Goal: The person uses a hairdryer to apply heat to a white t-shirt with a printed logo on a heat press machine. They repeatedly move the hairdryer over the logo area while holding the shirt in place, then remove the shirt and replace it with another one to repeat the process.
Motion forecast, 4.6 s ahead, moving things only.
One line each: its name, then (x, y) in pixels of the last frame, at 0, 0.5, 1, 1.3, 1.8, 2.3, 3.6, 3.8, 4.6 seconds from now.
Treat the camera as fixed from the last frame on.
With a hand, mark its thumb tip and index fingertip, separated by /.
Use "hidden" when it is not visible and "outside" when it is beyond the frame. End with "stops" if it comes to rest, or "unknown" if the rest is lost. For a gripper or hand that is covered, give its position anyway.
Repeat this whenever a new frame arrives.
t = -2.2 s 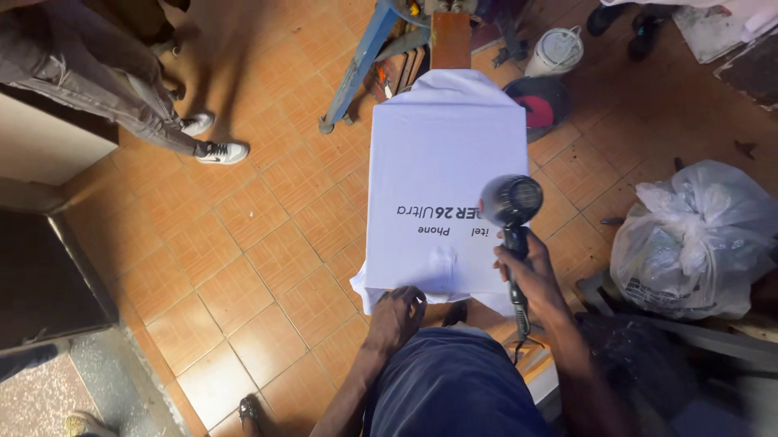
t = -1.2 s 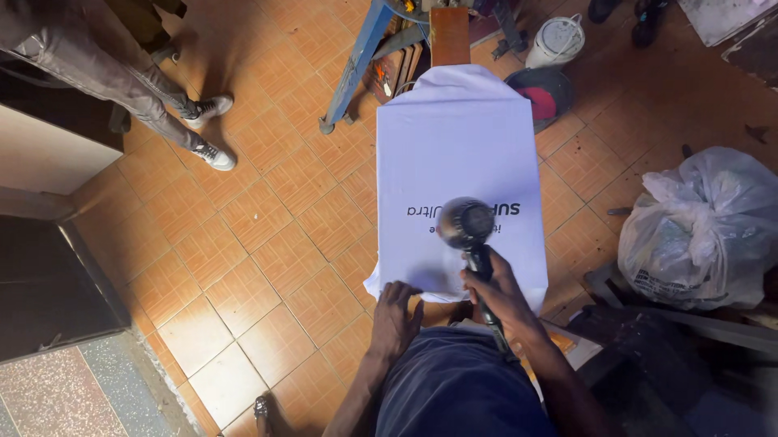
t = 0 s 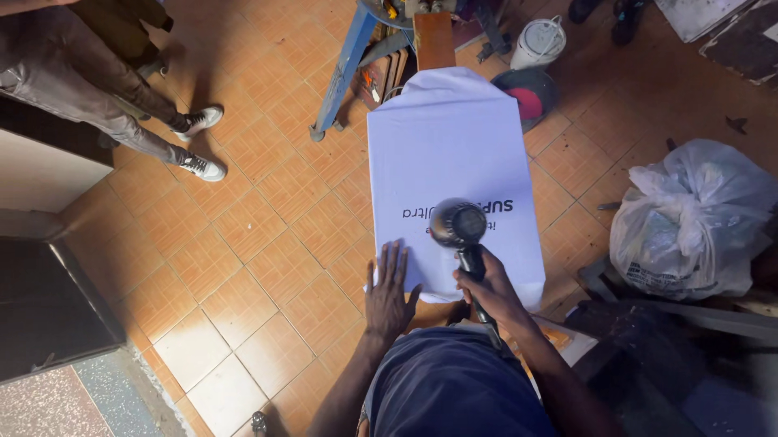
black hair dryer: (463, 239) (494, 238) (518, 235) (505, 212) (415, 212) (530, 216) (498, 217) (465, 220) (504, 239)
white printed t-shirt on a platen: (452, 191) (445, 191) (447, 190) (447, 188) (442, 190) (435, 193) (430, 188) (412, 190) (263, 148)
left hand: (423, 286)/(407, 248) (412, 293)/(398, 264) (418, 295)/(407, 266) (420, 300)/(407, 265) (422, 298)/(406, 264) (432, 262)/(413, 227) (420, 306)/(424, 296) (414, 305)/(419, 298) (423, 292)/(415, 312)
right hand: (453, 270)/(454, 257) (479, 269)/(482, 256) (498, 265)/(502, 254) (487, 240)/(491, 228) (410, 244)/(411, 234) (507, 244)/(513, 235) (483, 247)/(486, 237) (456, 252)/(457, 243) (485, 271)/(490, 262)

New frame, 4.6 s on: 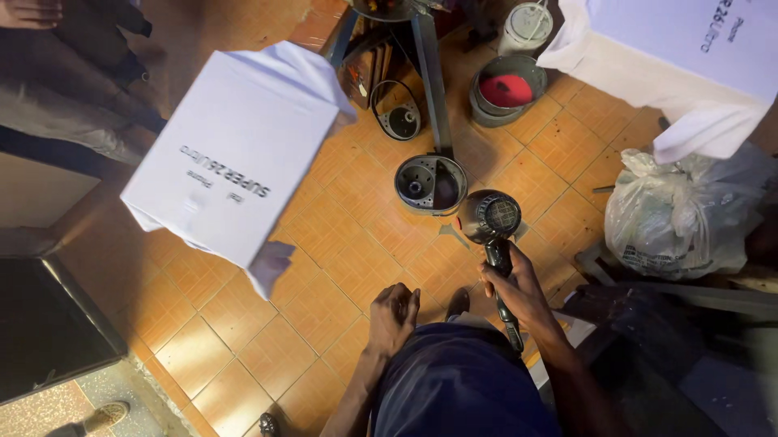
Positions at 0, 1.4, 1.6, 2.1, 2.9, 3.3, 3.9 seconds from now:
black hair dryer: (495, 232) (529, 218) (543, 215) (582, 212) (542, 209) (472, 218) (443, 217)
white printed t-shirt on a platen: (237, 155) (140, 41) stops
white printed t-shirt on a platen: (675, 55) (500, 170) (489, 168) (484, 173) (442, 183) stops
left hand: (415, 290)/(408, 310) (444, 289)/(441, 283) (456, 286)/(453, 273) (504, 232)/(491, 200) (444, 257)/(450, 244) (413, 271)/(408, 268) (375, 270)/(376, 275)
right hand: (477, 265)/(481, 255) (508, 249)/(511, 238) (518, 246)/(522, 235) (555, 243)/(560, 231) (525, 243)/(525, 231) (459, 250)/(461, 237) (428, 248)/(431, 236)

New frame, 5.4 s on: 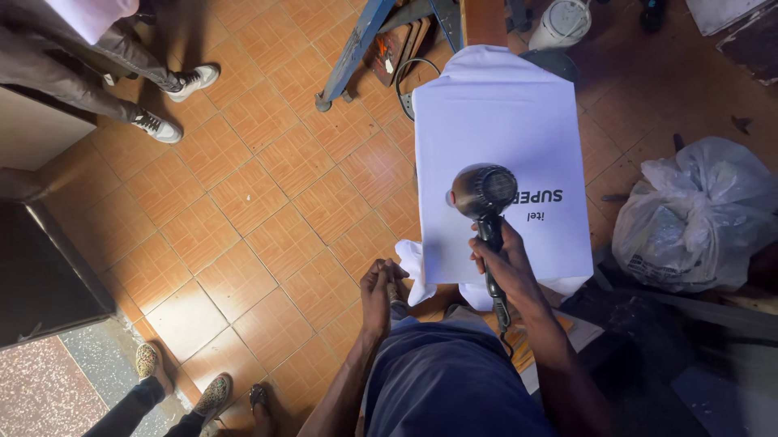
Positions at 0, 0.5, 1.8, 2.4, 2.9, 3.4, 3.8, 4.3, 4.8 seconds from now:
black hair dryer: (486, 210) (493, 211) (521, 211) (593, 221) (565, 230) (519, 234) (516, 233) (505, 234) (579, 228)
left hand: (389, 259)/(393, 281) (415, 251)/(421, 252) (396, 248)/(407, 251) (397, 247)/(403, 253) (396, 249)/(398, 256) (396, 251)/(398, 254) (388, 248)/(397, 250) (385, 246)/(409, 276) (388, 246)/(402, 254)
right hand: (471, 239)/(473, 228) (479, 240)/(483, 230) (507, 240)/(510, 229) (568, 249)/(571, 241) (544, 261)/(547, 251) (507, 264)/(506, 253) (504, 262)/(504, 251) (496, 268)/(494, 255) (555, 256)/(559, 248)

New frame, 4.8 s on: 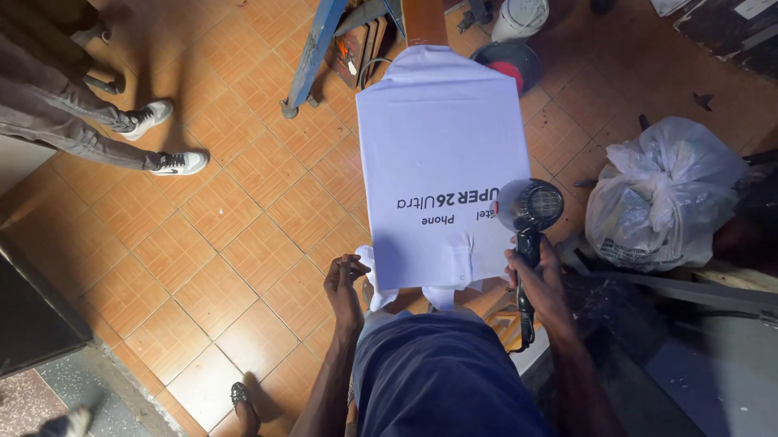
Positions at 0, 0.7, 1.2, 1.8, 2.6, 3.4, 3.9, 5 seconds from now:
black hair dryer: (529, 222) (419, 211) (530, 198) (475, 211) (473, 233) (530, 232) (529, 225) (536, 214)
white printed t-shirt on a platen: (444, 172) (444, 172) (444, 172) (376, 181) (189, 112) (151, 7) (151, 7) hidden
white printed t-shirt on a platen: hidden hidden hidden (744, 37) (744, 37) (744, 37) (573, 172) (606, 139)
left hand: (344, 254)/(360, 260) (328, 267)/(333, 268) (323, 254)/(348, 280) (399, 221)/(385, 190) (395, 257)/(413, 265) (458, 271)/(460, 261) (469, 286)/(465, 255) (466, 276)/(460, 249)
right hand: (508, 252)/(511, 243) (412, 243)/(413, 229) (508, 227)/(515, 218) (459, 244)/(464, 234) (462, 268)/(465, 255) (513, 263)/(516, 252) (509, 257)/(514, 246) (526, 246)/(528, 235)

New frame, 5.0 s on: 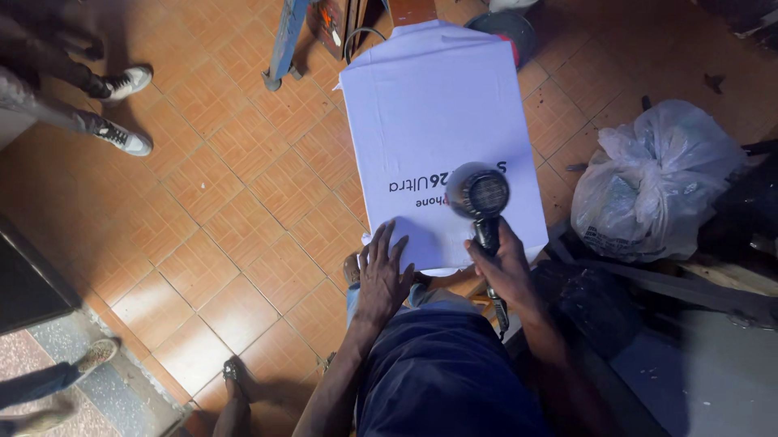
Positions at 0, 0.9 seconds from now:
black hair dryer: (480, 208) (455, 219)
white printed t-shirt on a platen: (440, 146) (308, 130)
left hand: (411, 268)/(406, 240) (377, 274)/(377, 247)
right hand: (467, 241)/(471, 229) (431, 248)/(438, 235)

